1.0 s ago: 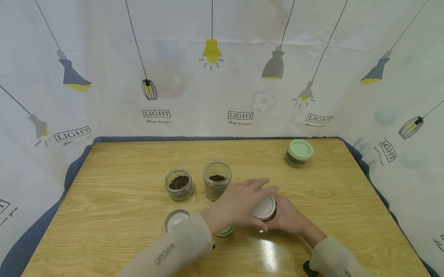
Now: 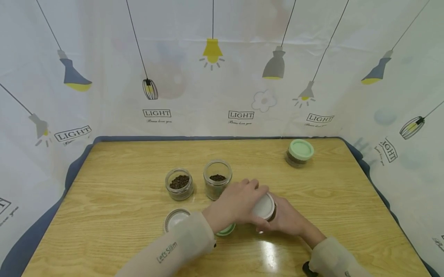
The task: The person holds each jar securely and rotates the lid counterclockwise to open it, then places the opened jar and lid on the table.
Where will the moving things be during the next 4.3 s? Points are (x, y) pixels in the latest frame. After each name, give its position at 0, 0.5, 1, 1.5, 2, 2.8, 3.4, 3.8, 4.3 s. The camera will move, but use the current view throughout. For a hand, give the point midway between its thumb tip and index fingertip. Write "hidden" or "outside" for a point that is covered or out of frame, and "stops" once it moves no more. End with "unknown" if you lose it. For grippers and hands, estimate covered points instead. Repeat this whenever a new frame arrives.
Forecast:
white-grey round jar lid: (262, 206) (262, 209) (262, 208) (263, 207) (263, 206) (262, 208) (257, 218) (254, 225) (254, 231)
short glass jar of coffee beans: (267, 212) (267, 214) (267, 213) (268, 212) (268, 212) (273, 208) (269, 200) (268, 195) (264, 188)
left hand: (266, 206) (265, 209) (267, 208) (267, 209) (268, 207) (268, 207) (263, 216) (261, 222) (259, 229)
right hand: (254, 207) (254, 206) (254, 207) (254, 208) (255, 208) (259, 204) (261, 198) (263, 193) (257, 187)

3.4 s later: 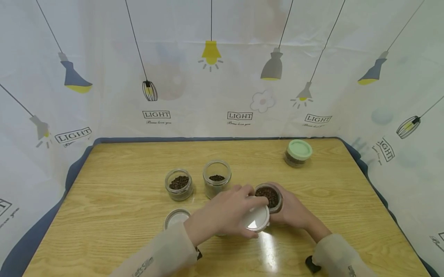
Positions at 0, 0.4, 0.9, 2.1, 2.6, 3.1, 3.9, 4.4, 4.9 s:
white-grey round jar lid: (256, 217) (253, 224) (253, 230) (256, 233) (258, 231) (261, 228) stops
short glass jar of coffee beans: (268, 199) (267, 194) (263, 188) (254, 182) stops
left hand: (262, 215) (260, 222) (258, 228) (262, 230) (263, 227) (265, 224) (264, 218) (265, 219) (260, 219)
right hand: (261, 198) (262, 193) (256, 187) (251, 181) (261, 178) (276, 176) stops

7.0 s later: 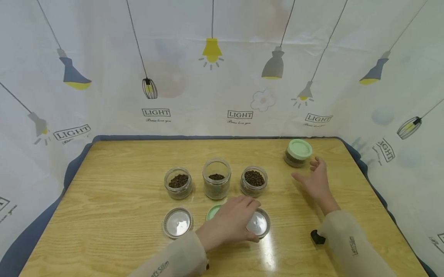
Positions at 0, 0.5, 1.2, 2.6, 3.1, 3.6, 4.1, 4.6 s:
mint green round jar lid: (300, 149) (300, 149) (299, 150) (303, 175) (296, 190) (295, 196) (292, 199) (292, 201)
short glass jar with dark contents: (295, 159) (295, 159) (295, 158) (297, 184) (291, 202) (299, 208) stops
left hand: (258, 217) (257, 218) (255, 217) (263, 216) (279, 208) (293, 198) stops
right hand: (301, 162) (297, 157) (295, 152) (297, 175) (289, 190) (289, 194) (285, 197) (285, 197)

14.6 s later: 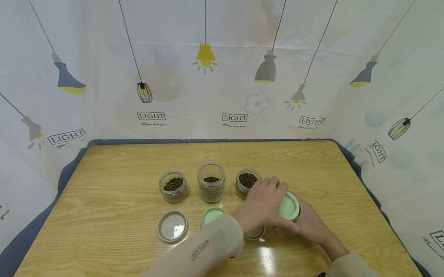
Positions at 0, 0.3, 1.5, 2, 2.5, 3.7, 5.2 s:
short glass jar with dark contents: (293, 214) (293, 215) (292, 213) (292, 214) (292, 215) (292, 212) (298, 204)

